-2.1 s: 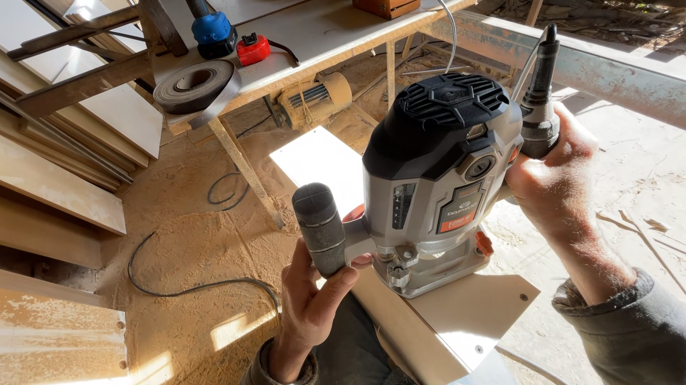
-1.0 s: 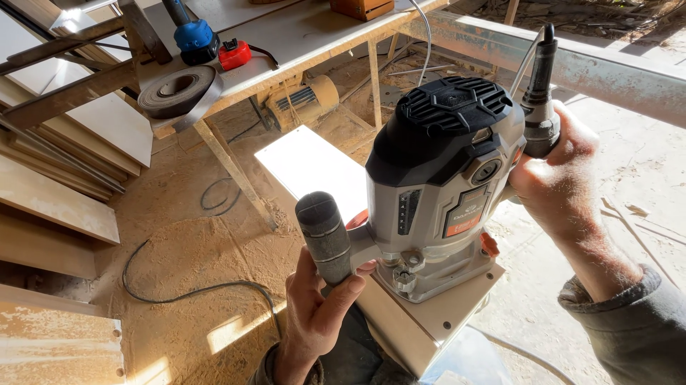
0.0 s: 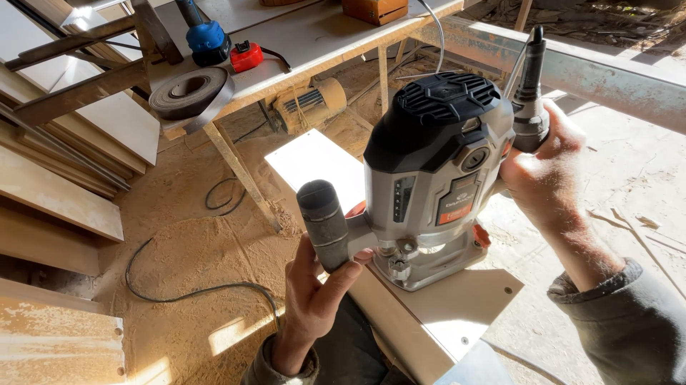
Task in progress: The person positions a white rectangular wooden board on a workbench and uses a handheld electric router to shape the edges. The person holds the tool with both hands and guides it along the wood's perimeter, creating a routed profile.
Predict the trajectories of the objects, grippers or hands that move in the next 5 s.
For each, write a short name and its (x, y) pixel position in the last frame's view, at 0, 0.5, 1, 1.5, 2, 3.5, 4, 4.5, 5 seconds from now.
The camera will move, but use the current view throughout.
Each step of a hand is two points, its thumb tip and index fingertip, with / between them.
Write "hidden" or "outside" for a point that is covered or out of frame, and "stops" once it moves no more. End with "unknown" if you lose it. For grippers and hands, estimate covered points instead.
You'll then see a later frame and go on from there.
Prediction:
grey and black electric router: (432, 179) (412, 170) (413, 172) (419, 176) (426, 180) (451, 202) (459, 209) (468, 213) (476, 219)
left hand: (353, 260)/(343, 237) (337, 248)/(328, 225) (336, 249)/(326, 225) (341, 253)/(330, 228) (346, 260)/(335, 239) (366, 294)/(352, 271) (374, 301)/(359, 272) (380, 309)/(364, 280) (385, 318)/(368, 290)
right hand: (512, 139)/(508, 114) (495, 134)/(488, 117) (490, 133)/(487, 110) (504, 144)/(493, 114) (511, 146)/(501, 113) (540, 167)/(528, 138) (549, 169)/(539, 135) (545, 167)/(545, 143) (550, 169)/(551, 146)

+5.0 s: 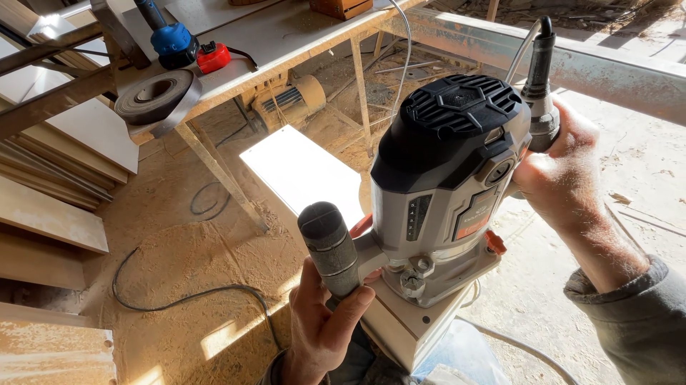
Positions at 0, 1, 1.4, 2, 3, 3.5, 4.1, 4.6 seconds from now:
grey and black electric router: (445, 188) (429, 174) (404, 165) (402, 164) (401, 164) (410, 169) (418, 174) (425, 179)
left hand: (364, 287)/(349, 264) (355, 263)/(341, 237) (333, 248)/(325, 212) (334, 248)/(324, 215) (332, 248)/(320, 215) (337, 256)/(325, 230) (343, 262)/(333, 239) (350, 269)/(338, 249)
right hand: (511, 137)/(511, 115) (512, 128)/(500, 105) (484, 122)/(478, 109) (481, 120)/(475, 110) (483, 121)/(475, 110) (492, 125)/(481, 102) (497, 129)/(487, 102) (501, 135)/(494, 109)

